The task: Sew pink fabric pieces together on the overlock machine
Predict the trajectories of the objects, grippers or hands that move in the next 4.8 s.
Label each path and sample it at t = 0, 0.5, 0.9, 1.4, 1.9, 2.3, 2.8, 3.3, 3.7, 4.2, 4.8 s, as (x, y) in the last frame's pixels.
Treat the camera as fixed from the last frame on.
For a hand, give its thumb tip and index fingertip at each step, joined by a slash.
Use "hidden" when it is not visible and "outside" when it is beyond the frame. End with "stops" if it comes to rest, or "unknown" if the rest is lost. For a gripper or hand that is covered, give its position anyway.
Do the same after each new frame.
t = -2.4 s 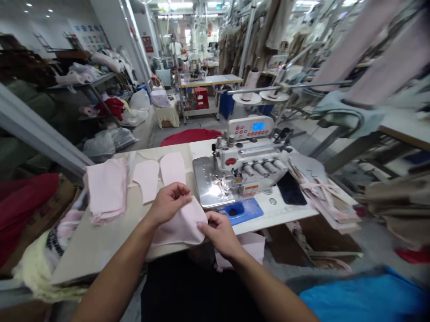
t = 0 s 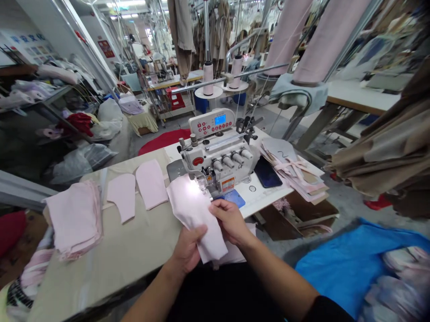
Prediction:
pair of pink fabric pieces: (197, 217) (197, 214) (198, 209) (199, 193) (210, 193) (198, 187) (189, 167) (178, 168) (170, 207) (210, 244) (236, 243)
left hand: (207, 224)/(205, 211) (213, 231)/(208, 214) (218, 239)/(213, 223) (231, 275)/(229, 261) (204, 222)/(207, 220) (202, 204)/(203, 199) (194, 187)/(191, 185) (178, 178)/(177, 174) (191, 229)/(194, 212) (217, 247)/(226, 243) (218, 252)/(216, 242)
right hand: (210, 206)/(211, 209) (209, 209)/(211, 211) (214, 230)/(216, 231) (209, 209)/(211, 211) (208, 213)/(210, 219) (208, 213)/(210, 219) (208, 201)/(214, 213) (205, 209)/(209, 219) (204, 208)/(203, 219) (228, 220)/(231, 224) (252, 229)/(254, 231)

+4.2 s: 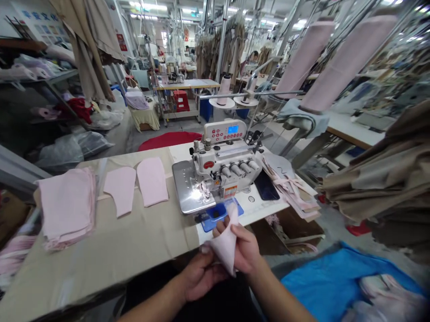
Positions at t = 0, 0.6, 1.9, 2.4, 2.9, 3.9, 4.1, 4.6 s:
pair of pink fabric pieces: (226, 243) (230, 252) (229, 248) stops
notched pink fabric piece: hidden (121, 186) (121, 186) (117, 189) (120, 222) (140, 245) (141, 243) (137, 248)
left hand: (216, 252)/(223, 249) (211, 259)/(209, 248) (126, 211)/(129, 214) (124, 209)/(132, 208) (72, 248)/(84, 235) (159, 196)/(159, 197) (157, 192)/(157, 193) (151, 196)/(157, 198)
right hand: (233, 225)/(233, 229) (247, 238)/(248, 241) unknown

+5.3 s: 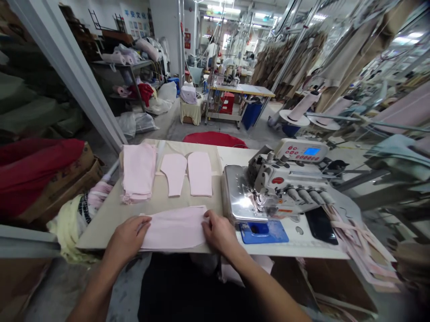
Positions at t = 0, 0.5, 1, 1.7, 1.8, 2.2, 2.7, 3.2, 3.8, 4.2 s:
rounded pink fabric piece: (175, 228) (165, 230) (182, 233) (243, 221) (246, 222) (251, 228) (248, 216) (247, 213) (243, 222) (244, 218)
left hand: (149, 224)/(151, 221) (195, 216)/(193, 207) (207, 209)/(199, 210) (251, 196)/(250, 197) (252, 197)/(250, 199) (261, 213)/(264, 212) (250, 208)/(258, 214) (263, 220)/(268, 223) (266, 242)/(254, 224) (271, 250)/(265, 239)
right hand: (206, 224)/(206, 216) (206, 223)/(207, 221) (209, 230)/(211, 215) (258, 227)/(250, 230) (253, 228)/(246, 229) (246, 235)/(241, 235) (253, 227)/(247, 226) (270, 227)/(263, 227) (274, 230)/(267, 232) (279, 243)/(268, 249)

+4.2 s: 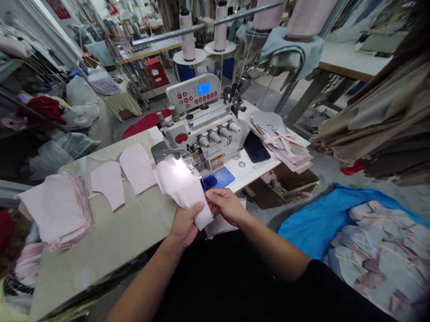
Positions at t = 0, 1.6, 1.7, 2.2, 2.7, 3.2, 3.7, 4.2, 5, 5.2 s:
rounded pink fabric piece: (183, 188) (173, 170) (171, 166) (168, 153) (167, 172) (166, 197) (203, 213) (228, 216) (214, 221) (214, 221)
left hand: (205, 203)/(204, 194) (208, 206)/(208, 202) (199, 194)/(200, 190) (184, 173)/(182, 169) unknown
right hand: (207, 194)/(206, 202) (198, 189)/(201, 194) (198, 189)/(201, 194) (198, 183)/(202, 192) (197, 189)/(200, 196) (197, 182)/(193, 193) (215, 191)/(208, 188) (246, 209)/(246, 206) (224, 216)/(226, 203) (223, 222)/(222, 208)

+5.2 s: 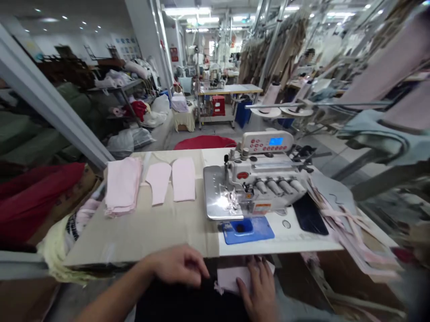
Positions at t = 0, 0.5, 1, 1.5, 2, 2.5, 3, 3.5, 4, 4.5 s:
notched pink fabric piece: (159, 181) (156, 180) (143, 254) (156, 236) (164, 235) (141, 261) hidden hidden hidden hidden
rounded pink fabric piece: (183, 178) (183, 178) (183, 178) (183, 178) (184, 176) (177, 230) (159, 237) (166, 234) (157, 238) (197, 224)
left hand: (200, 278)/(206, 272) (158, 195)/(158, 196) (129, 247)/(139, 237) (123, 242)/(136, 235) (187, 193)/(187, 194) (163, 244)/(169, 247) (128, 237)/(132, 234) (142, 229)/(150, 220) (181, 209)/(177, 214) (204, 200)/(201, 197)
right hand: (241, 279)/(246, 261) (222, 275)/(218, 270) (173, 242)/(163, 238) (176, 246)/(179, 247) (180, 251)/(186, 251) (187, 244)/(191, 221) (185, 228)/(186, 215) (190, 225)/(190, 223) (191, 234)/(192, 223) (211, 233)/(210, 234)

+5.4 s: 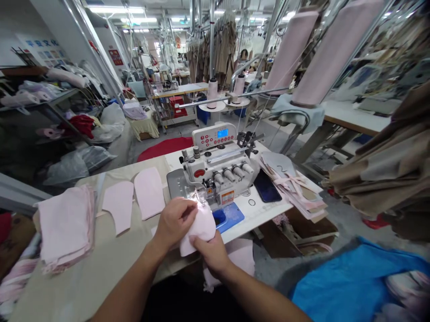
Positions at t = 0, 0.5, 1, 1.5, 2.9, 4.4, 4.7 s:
rounded pink fabric piece: (200, 226) (195, 214) (197, 224) (193, 222) (189, 203) (188, 199) (185, 189)
left hand: (195, 209)/(197, 207) (194, 213)/(200, 215) (195, 215)/(201, 216) (195, 228)/(187, 218) (232, 312)/(233, 292) (201, 220)/(202, 211) (194, 203)/(191, 197)
right hand: (190, 238)/(191, 230) (194, 228)/(193, 230) (209, 220)/(206, 223) (208, 221)/(207, 224) (205, 228)/(207, 230) (206, 223)/(212, 233) (207, 215)/(212, 228)

